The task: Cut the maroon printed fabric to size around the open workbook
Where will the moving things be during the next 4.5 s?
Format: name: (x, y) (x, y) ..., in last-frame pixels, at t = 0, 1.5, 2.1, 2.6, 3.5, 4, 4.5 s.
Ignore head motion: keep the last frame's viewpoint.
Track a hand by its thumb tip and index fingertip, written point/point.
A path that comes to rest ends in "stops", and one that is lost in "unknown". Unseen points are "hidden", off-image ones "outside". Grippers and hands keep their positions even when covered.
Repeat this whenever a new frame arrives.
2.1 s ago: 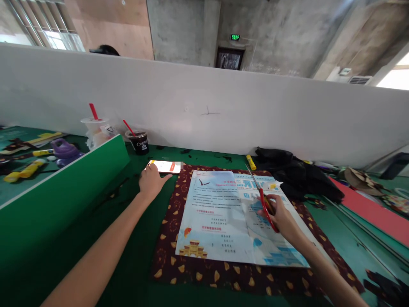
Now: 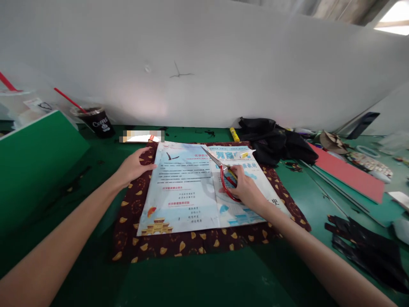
red-handled scissors: (222, 170) (273, 184) (265, 168) (252, 158) (284, 154) (285, 162) hidden
right hand: (221, 188)/(230, 172) (272, 192)/(273, 189) (264, 174)/(265, 172) (255, 163)/(258, 160) (289, 155)/(289, 154) (288, 161)/(292, 161) unknown

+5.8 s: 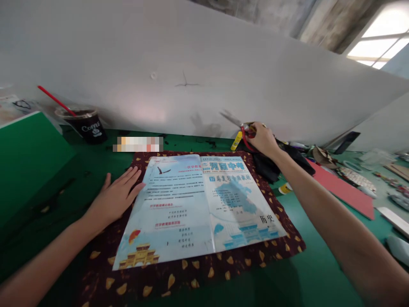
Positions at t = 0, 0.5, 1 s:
red-handled scissors: (243, 128) (272, 174) (320, 251)
left hand: (141, 183)/(142, 171) (204, 264)/(209, 251) (211, 298)/(216, 279)

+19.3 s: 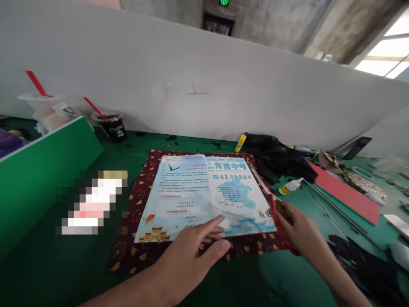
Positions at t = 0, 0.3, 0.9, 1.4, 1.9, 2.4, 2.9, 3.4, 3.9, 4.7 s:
red-handled scissors: hidden (226, 188) (227, 162) (216, 166) (217, 166) (219, 165) (223, 165) (226, 165) (225, 166) (221, 165)
left hand: (222, 240)/(226, 217) (235, 209)/(236, 212) (209, 150)/(212, 163) (201, 162)/(201, 156) (202, 163)/(201, 158) (198, 171)/(196, 158) outside/(226, 269) (177, 295)/(185, 255) (195, 189)/(199, 183) (203, 158)/(208, 155)

